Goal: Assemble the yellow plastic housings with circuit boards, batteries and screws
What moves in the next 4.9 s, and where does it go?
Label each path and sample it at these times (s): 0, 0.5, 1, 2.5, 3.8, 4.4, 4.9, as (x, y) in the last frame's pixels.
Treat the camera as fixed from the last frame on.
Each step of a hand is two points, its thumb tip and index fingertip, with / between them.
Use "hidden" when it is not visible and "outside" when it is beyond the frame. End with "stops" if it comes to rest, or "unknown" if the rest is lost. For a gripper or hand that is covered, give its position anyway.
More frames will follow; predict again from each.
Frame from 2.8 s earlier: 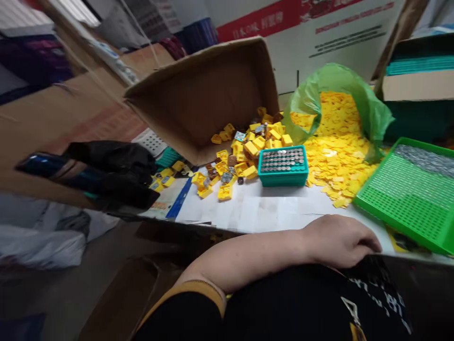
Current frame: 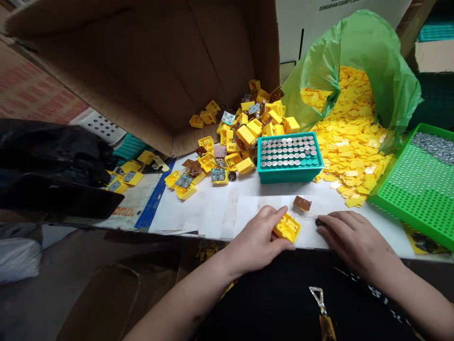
yellow plastic housing: (287, 227) (297, 226) (303, 220) (293, 227) (290, 220) (289, 223) (291, 224)
small circuit board: (302, 203) (302, 203) (302, 203) (315, 210) (297, 220) (294, 224) (293, 225)
small round black buzzer: (319, 223) (318, 221) (306, 221) (296, 231) hidden hidden hidden
left hand: (295, 248)/(291, 207) (308, 243)/(294, 216) (309, 235)/(305, 209) (306, 237)/(301, 216) (302, 232)/(301, 207) (296, 228)/(303, 208) (303, 239)/(305, 210)
right hand: (321, 231)/(317, 223) (323, 226)/(322, 224) (314, 229)/(312, 230) (315, 214)/(313, 199) (309, 230)/(296, 213) (309, 229)/(297, 218) (307, 227)/(296, 222)

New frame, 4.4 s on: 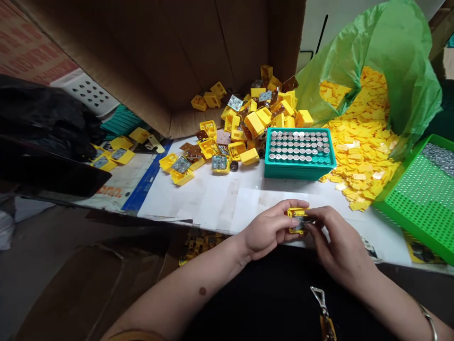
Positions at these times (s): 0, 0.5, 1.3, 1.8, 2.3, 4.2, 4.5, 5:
yellow plastic housing: (297, 221) (298, 222) (297, 217) (333, 220) (391, 230) stops
small circuit board: (299, 222) (298, 222) (298, 217) (339, 221) (403, 229) stops
left hand: (301, 226)/(308, 207) (308, 238)/(311, 209) (296, 213)/(306, 204) (334, 217)/(343, 208) (393, 226)/(403, 222) stops
right hand: (313, 228)/(301, 216) (311, 226)/(301, 220) (317, 224)/(308, 209) unknown

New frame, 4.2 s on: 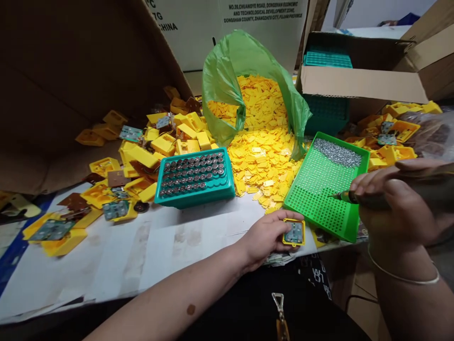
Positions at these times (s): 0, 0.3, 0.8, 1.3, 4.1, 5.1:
yellow plastic housing: (294, 232) (294, 231) (294, 232) (295, 232) hidden (203, 228)
electric screwdriver: (404, 192) (403, 181) (398, 177) (404, 240) hidden hidden
left hand: (292, 228)/(302, 220) (293, 227)/(303, 219) (293, 227)/(302, 220) (294, 228)/(303, 219) (217, 253)/(216, 237) (192, 230)/(207, 209)
right hand: (387, 180)/(400, 161) (364, 177)/(380, 160) (353, 173)/(365, 158) (415, 257)/(428, 223) (236, 226)/(236, 211) (206, 217)/(200, 213)

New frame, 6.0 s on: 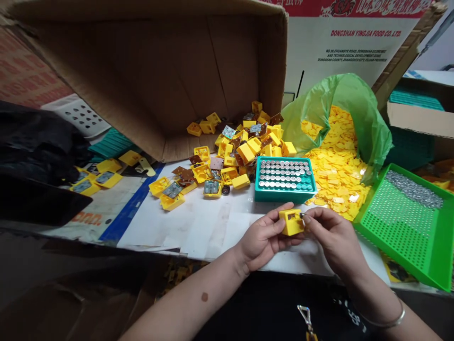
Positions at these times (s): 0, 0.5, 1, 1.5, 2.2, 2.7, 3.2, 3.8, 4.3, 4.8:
yellow plastic housing: (292, 222) (275, 218) (261, 211) (270, 220) (280, 220) (285, 229) (283, 223) (285, 226) (289, 240) (292, 233)
silver button battery: (302, 216) (297, 219) (292, 222) (288, 225) (303, 219) hidden hidden hidden hidden hidden
silver button battery: hidden hidden hidden hidden hidden hidden (299, 180) (290, 225) hidden hidden
left hand: (287, 221)/(292, 206) (277, 227)/(286, 211) (264, 221)/(264, 203) (266, 219)/(269, 204) (277, 219)/(280, 205) (286, 232)/(290, 214) (280, 221)/(284, 208) (282, 227)/(286, 210) (288, 238)/(296, 224) (300, 230)/(297, 228)
right hand: (305, 218)/(304, 222) (301, 228)/(302, 233) (282, 223)/(281, 227) (290, 227)/(286, 229) (303, 222)/(301, 213) (287, 227)/(291, 215) (301, 181)/(302, 183) (293, 226)/(293, 233) (292, 235)/(299, 228) (316, 196)/(317, 204)

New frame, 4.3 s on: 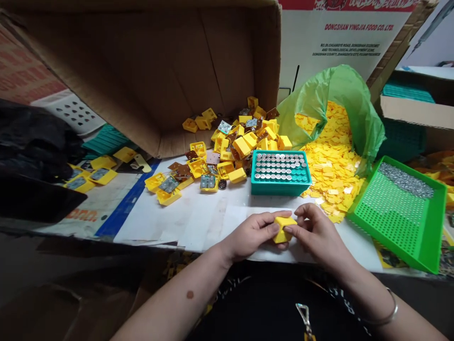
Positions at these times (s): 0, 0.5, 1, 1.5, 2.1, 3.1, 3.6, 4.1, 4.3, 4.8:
yellow plastic housing: (284, 229) (287, 223) (285, 215) (288, 226) (289, 222) (293, 231) (301, 225) (364, 242) (360, 237) (360, 235)
flat yellow battery cover: hidden (307, 191) (307, 190) (310, 220) (303, 226) hidden hidden hidden hidden hidden
left hand: (283, 227)/(291, 214) (294, 219)/(292, 218) (290, 210)/(289, 211) (288, 212)/(295, 219) (287, 209)/(298, 221) (314, 251)/(304, 232) (309, 218)/(306, 219) (373, 230)/(364, 236) (371, 228)/(363, 236) (365, 222)/(362, 232)
right hand: (287, 225)/(294, 219) (311, 188)/(312, 196) (311, 188)/(311, 195) (314, 224)/(308, 222) (311, 231)/(301, 224) (297, 235)/(296, 218) outside outside outside outside

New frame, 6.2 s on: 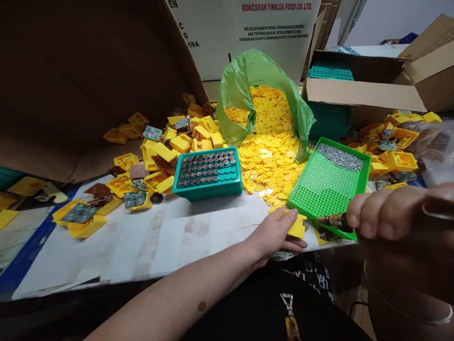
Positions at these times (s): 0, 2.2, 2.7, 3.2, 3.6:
yellow plastic housing: (296, 224) (176, 286) hidden hidden hidden
yellow plastic housing: (54, 222) (54, 222) (88, 234) (120, 245) (58, 252)
yellow plastic housing: (87, 226) (87, 226) (87, 226) (151, 225) (143, 223)
left hand: (297, 213)/(301, 222) (160, 274)/(180, 262) (58, 213)/(58, 204) (125, 254)/(123, 237) (47, 262)/(63, 251)

